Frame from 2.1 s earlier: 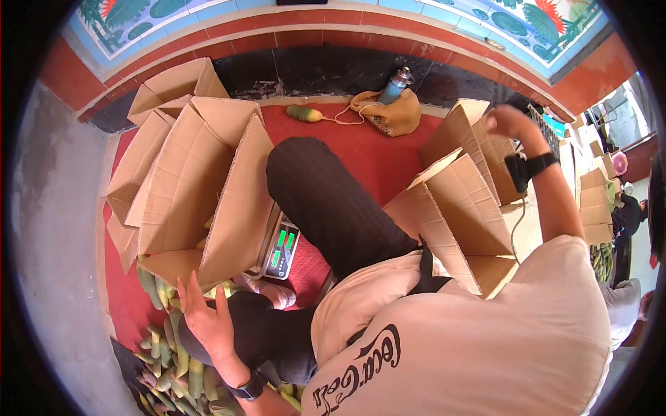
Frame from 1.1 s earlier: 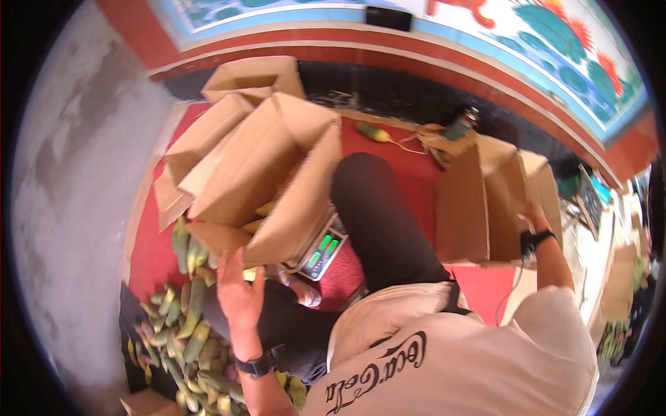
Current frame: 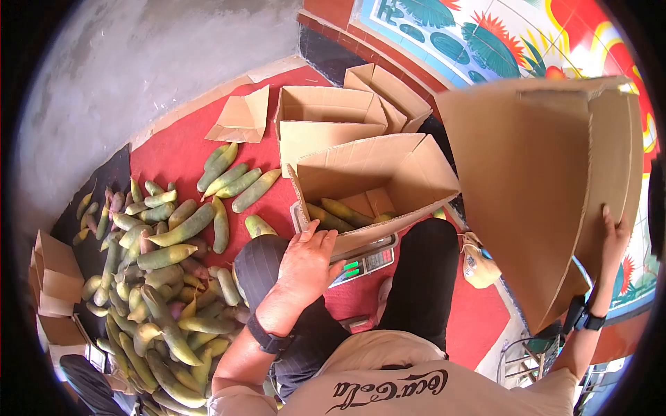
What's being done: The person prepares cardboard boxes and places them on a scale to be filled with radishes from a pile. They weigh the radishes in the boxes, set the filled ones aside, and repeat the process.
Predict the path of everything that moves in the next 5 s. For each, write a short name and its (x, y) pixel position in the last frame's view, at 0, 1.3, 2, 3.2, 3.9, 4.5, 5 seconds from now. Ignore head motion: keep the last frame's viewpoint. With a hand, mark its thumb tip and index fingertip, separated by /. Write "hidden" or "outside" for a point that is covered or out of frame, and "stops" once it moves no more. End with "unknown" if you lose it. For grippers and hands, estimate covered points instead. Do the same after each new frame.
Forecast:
empty cardboard box: (541, 187) (358, 39) (366, 44) stops
right hand: (607, 209)/(610, 203) (371, 76)/(362, 64) (397, 112)/(395, 91) (480, 236)/(481, 234) (482, 236)/(483, 235) (481, 235)/(482, 232) (489, 237)/(486, 232)

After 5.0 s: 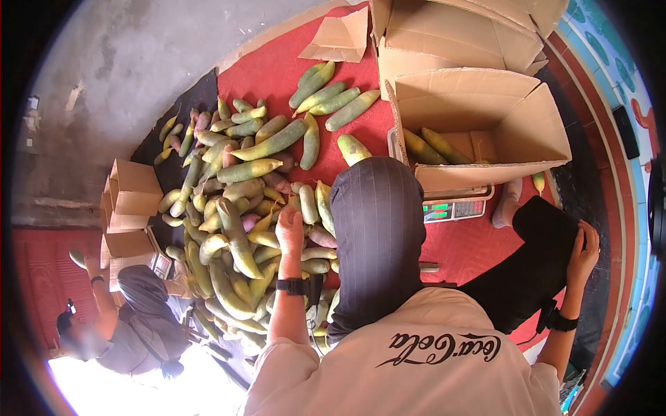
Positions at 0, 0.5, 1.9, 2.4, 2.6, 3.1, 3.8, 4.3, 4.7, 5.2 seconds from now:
stubby pale green radish: (308, 204) (308, 204) (307, 208) (300, 148) (344, 141) (470, 256) (543, 134) (495, 163) (447, 154) (447, 154)
left hand: (297, 214)/(294, 208) (310, 220)/(302, 214) (310, 212)/(308, 217) (295, 162)/(298, 154) (344, 158)/(337, 135) (489, 279)/(488, 245) (448, 217)/(457, 176) (448, 216)/(451, 174) (450, 215)/(450, 174) (307, 169)/(303, 158)
right hand: (583, 230)/(582, 223) (587, 241)/(586, 235) (586, 246)/(586, 241) (584, 239)/(585, 235) (583, 239)/(584, 236) (510, 282)/(531, 235) (557, 152)/(565, 125) (511, 160)/(501, 149) (538, 164)/(536, 153) (581, 222)/(582, 216)

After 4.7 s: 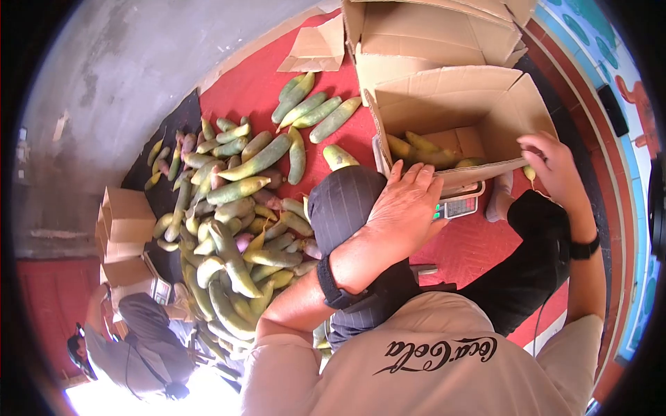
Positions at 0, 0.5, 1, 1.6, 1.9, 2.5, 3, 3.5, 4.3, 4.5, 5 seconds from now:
green radish with yellow tip: hidden hidden hidden hidden hidden (269, 175) (401, 117) (419, 131) stops
left hand: (440, 219)/(437, 179) (292, 187)/(288, 177) (318, 220)/(309, 212) (323, 214)/(309, 204) (321, 213)/(313, 211) (250, 172)/(248, 167) (411, 89)/(411, 90) (421, 87)/(420, 90) (326, 244)/(324, 240) (337, 253)/(335, 250) (343, 245)/(345, 246)
right hand: (526, 158)/(522, 146) (575, 208)/(576, 202) (575, 210)/(576, 206) (572, 206)/(573, 203) (572, 207)/(574, 205) (574, 209)/(575, 205) (575, 209)/(576, 207) (574, 207)/(575, 204) stops

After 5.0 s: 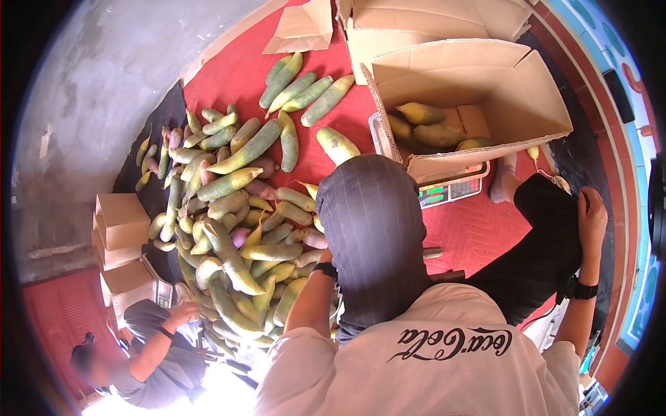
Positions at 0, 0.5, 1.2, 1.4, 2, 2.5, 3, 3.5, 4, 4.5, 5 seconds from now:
thick yellow-green radish: hidden (284, 214) (444, 105) (457, 115) (450, 120) stops
long large green radish: (230, 256) (230, 256) (230, 256) (230, 256) (230, 256) (230, 256) (228, 252) (232, 246) (270, 240) (304, 103) (460, 95)
left hand: (344, 234)/(346, 234) (286, 219)/(290, 224) (458, 84)/(446, 109) (483, 99)/(464, 119) (406, 87)/(400, 80) (231, 248)/(217, 243) (255, 275)/(233, 281) (254, 256)/(256, 255) (266, 264)/(269, 262) (261, 212)/(271, 185) (485, 104)/(466, 99)

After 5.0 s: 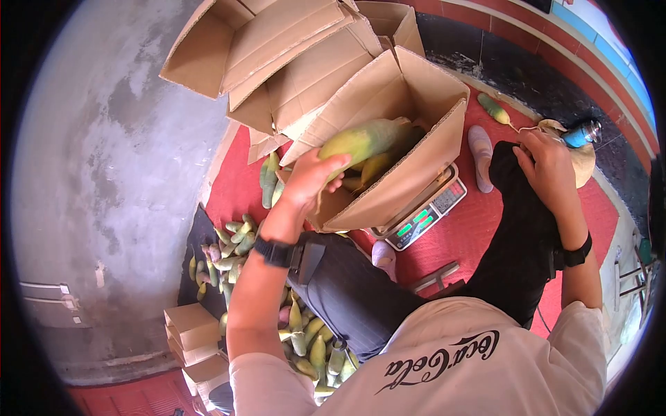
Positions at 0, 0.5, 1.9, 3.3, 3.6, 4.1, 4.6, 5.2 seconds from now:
long large green radish: (361, 142) (384, 157) stops
curved green and yellow radish: hidden hidden (276, 343) (373, 101) (364, 144) stops
left hand: (348, 158)/(343, 158) (302, 167)/(306, 160) (283, 324)/(285, 327) (309, 95)/(324, 104) (325, 160)/(336, 164) (260, 286)/(265, 282) (318, 340)/(304, 341) (316, 322)/(321, 326)
right hand: (519, 150)/(524, 143) (517, 146)/(517, 137) (512, 142)/(514, 131) (524, 149)/(525, 139) (521, 148)/(522, 137) (519, 143)/(520, 134) (518, 143)/(520, 135) (510, 143)/(510, 133)

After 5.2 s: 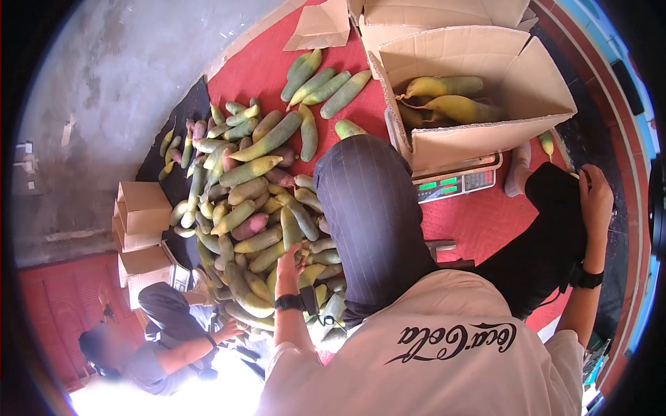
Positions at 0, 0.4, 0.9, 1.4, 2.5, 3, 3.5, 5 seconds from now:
long green radish with thin root: (291, 231) (277, 159) (459, 246) (536, 96) (482, 91) stops
dark green radish with pale tip: (303, 216) (303, 216) (303, 216) (303, 216) (303, 216) (303, 216) (294, 207) (548, 110)
left hand: (299, 245)/(301, 251) (283, 228)/(285, 211) (425, 289)/(428, 250) (428, 202)/(438, 165) (280, 177)/(286, 173) (309, 225)/(301, 226) (315, 225)/(299, 227) (439, 135)/(432, 97)
right hand: (585, 172)/(588, 166) (582, 179)/(584, 171) (519, 243)/(525, 208) (569, 134)/(583, 110) (597, 173)/(596, 166) (595, 183)/(596, 176) (594, 182)/(595, 179) (597, 186)/(599, 182)

